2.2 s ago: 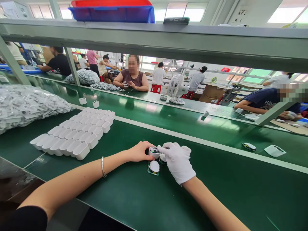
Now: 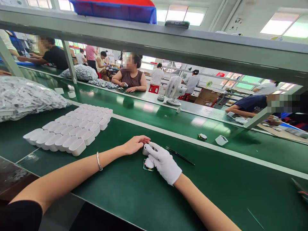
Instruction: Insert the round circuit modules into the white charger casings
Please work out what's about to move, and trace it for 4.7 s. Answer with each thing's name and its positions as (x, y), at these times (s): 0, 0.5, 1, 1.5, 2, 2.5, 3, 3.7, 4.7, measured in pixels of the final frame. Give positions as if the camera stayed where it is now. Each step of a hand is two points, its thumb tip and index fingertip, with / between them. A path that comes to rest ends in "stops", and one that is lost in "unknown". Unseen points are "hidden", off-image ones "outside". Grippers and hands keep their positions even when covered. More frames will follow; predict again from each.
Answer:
white charger casing: (147, 150) (185, 124) (100, 97) stops
white charger casing: hidden hidden hidden hidden (144, 144) (149, 156) (151, 158) (155, 155) (142, 144)
round circuit module: (203, 137) (191, 141) (180, 145) (170, 149) (168, 151) (157, 158) (157, 157) (156, 154) hidden
black tweezers: (180, 156) (180, 156) (180, 156) (180, 156) (180, 156) (180, 156) (180, 156) hidden (174, 148)
left hand: (141, 145)/(151, 141) (134, 131)/(135, 131) (108, 124)/(108, 121) (132, 134)/(134, 122) (145, 152)/(148, 140) (150, 163)/(160, 149) (151, 162)/(162, 151) (152, 159)/(160, 147) (147, 143)/(149, 137)
right hand: (150, 152)/(143, 148) (177, 124)/(179, 123) (187, 128)/(188, 129) (168, 151)/(171, 145) (168, 155)/(170, 146) (162, 162)/(159, 156) unknown

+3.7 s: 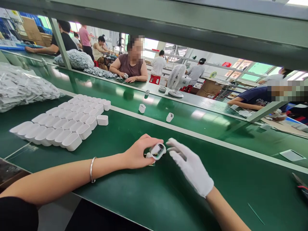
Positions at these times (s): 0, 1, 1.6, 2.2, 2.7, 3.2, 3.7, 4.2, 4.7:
white charger casing: (157, 151) (139, 138) (146, 145) (144, 145) (143, 145) (144, 145) (149, 143) (160, 132) (149, 136)
black tweezers: hidden (177, 143) (167, 147) (160, 145) (158, 143) (159, 144) (162, 142) (181, 140) (181, 140)
left hand: (154, 155)/(163, 142) (149, 137)/(150, 131) (153, 152)/(155, 138) (151, 153)/(155, 133) (150, 155)/(153, 129) (150, 153)/(153, 129) (151, 153)/(153, 129) (146, 150)/(154, 132) (140, 144)/(149, 129)
right hand: (170, 150)/(166, 142) (179, 143)/(176, 143) (172, 146)/(165, 144) (170, 146)/(160, 142) (169, 144)/(159, 141) (167, 146)/(157, 141) (170, 144)/(161, 141) (177, 141)/(175, 136) (154, 147)/(146, 138)

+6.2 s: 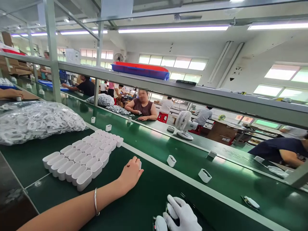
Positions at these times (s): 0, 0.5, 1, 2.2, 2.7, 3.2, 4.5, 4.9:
white charger casing: (139, 165) (143, 169) (144, 172) (150, 180) (154, 188) (160, 197) (160, 197) (155, 185)
round circuit module: (173, 210) (173, 210) (173, 210) (174, 203) (172, 199) (171, 202) hidden (158, 185)
left hand: (138, 168)/(139, 161) (147, 176)/(146, 164) (147, 178)/(147, 165) (154, 191)/(154, 173) (159, 206)/(159, 182) (159, 208)/(170, 184) (161, 207)/(169, 189) (157, 195)/(160, 178)
right hand: (168, 207)/(167, 195) (172, 210)/(168, 192) (171, 209)/(172, 189) (172, 203)/(175, 196) stops

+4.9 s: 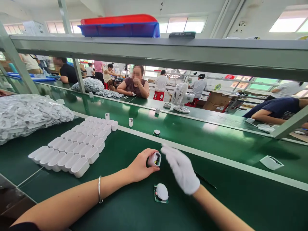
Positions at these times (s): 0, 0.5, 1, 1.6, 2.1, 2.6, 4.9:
white charger casing: (154, 160) (142, 153) (143, 160) (144, 157) (145, 157) (149, 158) (174, 142)
round circuit module: (157, 133) (156, 135) (163, 163) (163, 163) (163, 163) (163, 163) (159, 163)
black tweezers: (203, 178) (196, 173) (192, 170) (161, 152) (160, 153) (160, 152) hidden
left hand: (157, 168)/(158, 153) (147, 160)/(148, 142) (148, 152)/(151, 148) (152, 159)/(151, 151) (151, 158)/(150, 154) (151, 159)/(150, 154) (132, 135)/(130, 132)
right hand: (164, 154)/(160, 144) (153, 137)/(154, 138) (195, 171)/(195, 171) (165, 152)/(161, 153) (163, 152)/(160, 155) (165, 152)/(160, 154) (159, 163)/(154, 157)

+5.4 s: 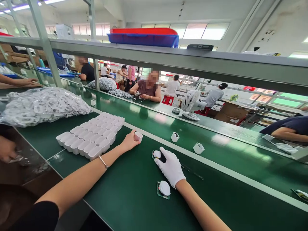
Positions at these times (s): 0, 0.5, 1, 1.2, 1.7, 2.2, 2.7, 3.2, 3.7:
white charger casing: (138, 137) (144, 140) (150, 151) (150, 152) (153, 154) (157, 157) (151, 151) (153, 154) (152, 154)
black tweezers: (193, 172) (193, 172) (193, 172) (193, 172) (193, 172) (193, 172) (180, 163) (171, 156) (164, 152)
left hand: (140, 141)/(138, 129) (143, 146)/(146, 137) (149, 158)/(158, 146) (149, 158)/(158, 145) (152, 159)/(160, 149) (154, 162)/(162, 150) (151, 157)/(155, 144) (156, 152)/(156, 155) (154, 150)/(155, 151)
right hand: (158, 158)/(158, 147) (158, 158)/(160, 149) (159, 158)/(159, 150) (160, 158)/(157, 150) (158, 156)/(161, 142) (158, 152)/(154, 150) (183, 164)/(182, 165) (170, 154)/(169, 156) (166, 151)/(160, 149)

